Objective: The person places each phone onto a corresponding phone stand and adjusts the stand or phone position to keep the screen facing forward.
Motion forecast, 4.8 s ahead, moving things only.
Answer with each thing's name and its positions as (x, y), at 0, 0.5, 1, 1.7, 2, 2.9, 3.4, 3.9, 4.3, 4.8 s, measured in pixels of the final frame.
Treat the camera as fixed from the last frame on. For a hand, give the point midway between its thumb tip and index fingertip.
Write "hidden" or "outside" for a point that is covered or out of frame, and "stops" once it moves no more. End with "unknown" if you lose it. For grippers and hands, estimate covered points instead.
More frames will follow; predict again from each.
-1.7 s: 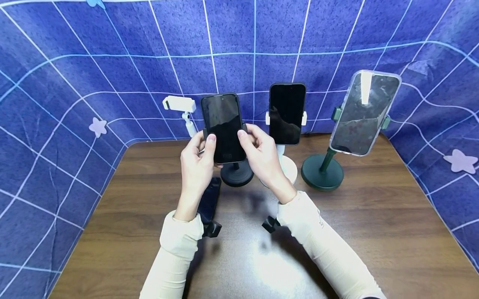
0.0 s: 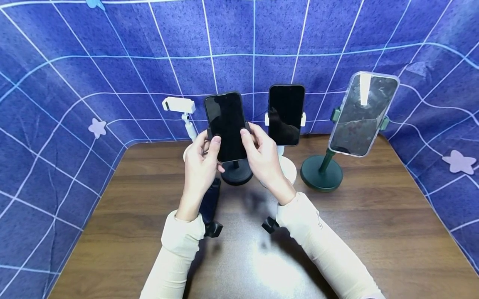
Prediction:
white phone stand: (192, 131) (192, 131) (192, 131) (192, 131) (192, 131) (191, 131) (191, 133) (188, 137) (186, 142) (179, 148)
left hand: (214, 135) (217, 154) (219, 164) (198, 151) (192, 150) (188, 134) (185, 129) (183, 135) (181, 139) (174, 145)
right hand: (236, 128) (235, 147) (234, 162) (207, 171) (202, 168) (200, 168) (203, 168) (205, 168) (205, 172) (203, 176)

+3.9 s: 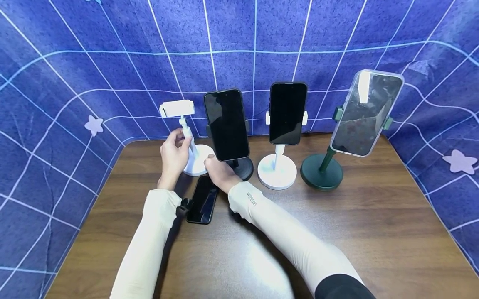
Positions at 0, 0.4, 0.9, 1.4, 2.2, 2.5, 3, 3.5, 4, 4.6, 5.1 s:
black smartphone: (203, 200) (204, 203) (204, 207) (206, 210) (207, 215) stops
white phone stand: (188, 135) (185, 140) (178, 146) (176, 155) (176, 161) stops
left hand: (182, 134) (180, 137) (172, 144) (170, 154) (171, 161) (171, 163) (171, 165) (171, 165) (173, 170) (177, 188) (190, 205)
right hand: (205, 167) (204, 171) (202, 175) (201, 184) (203, 190) (203, 191) (202, 193) (201, 193) (199, 193) (203, 194) (214, 194)

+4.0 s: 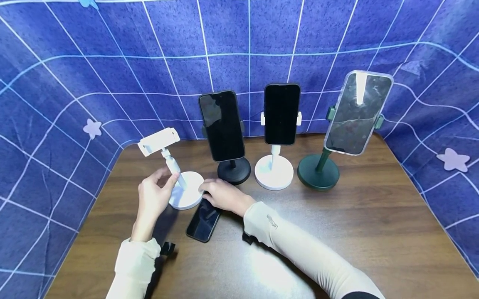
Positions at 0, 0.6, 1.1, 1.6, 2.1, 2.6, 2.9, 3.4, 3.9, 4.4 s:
left hand: (170, 172) (175, 190) (187, 206) (194, 216) (196, 216) (196, 216) (196, 216) (196, 216) (197, 218) (196, 220)
right hand: (197, 194) (200, 195) (211, 195) (216, 198) stops

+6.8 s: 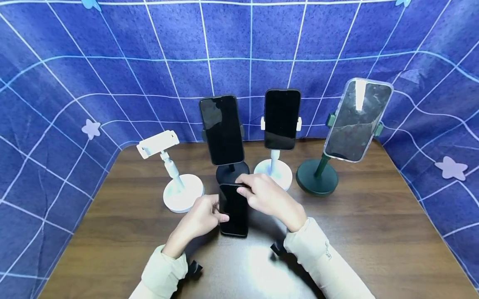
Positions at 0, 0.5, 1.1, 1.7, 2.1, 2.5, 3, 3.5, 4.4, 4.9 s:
black smartphone: (234, 210) (243, 206) (245, 201) (252, 196) (249, 186) (236, 178) (231, 172) (239, 163) (251, 152) (234, 166)
left hand: (219, 218) (232, 211) (234, 207) (239, 204) (236, 196) (224, 190) (222, 184) (233, 185) (240, 204) (230, 183)
right hand: (232, 188) (241, 182) (245, 177) (253, 169) (255, 175) (244, 185) (247, 192) (256, 180) (261, 172) (247, 180)

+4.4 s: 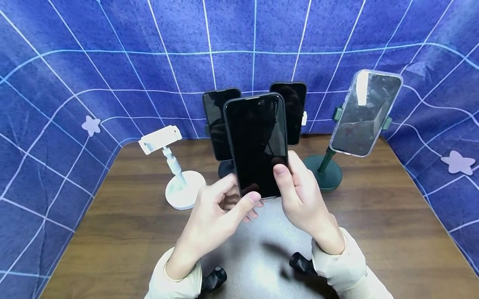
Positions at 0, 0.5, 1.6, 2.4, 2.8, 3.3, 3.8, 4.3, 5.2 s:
black smartphone: (257, 147) (239, 162) (229, 158) (222, 164) (215, 165) (205, 163) (188, 156) (174, 149) (166, 139)
left hand: (246, 200) (235, 179) (221, 172) (207, 169) (201, 162) (185, 151) (157, 148) (125, 137) (139, 137)
right hand: (267, 167) (253, 176) (238, 180) (238, 192) (229, 190) (218, 185) (198, 177) (185, 171) (179, 158)

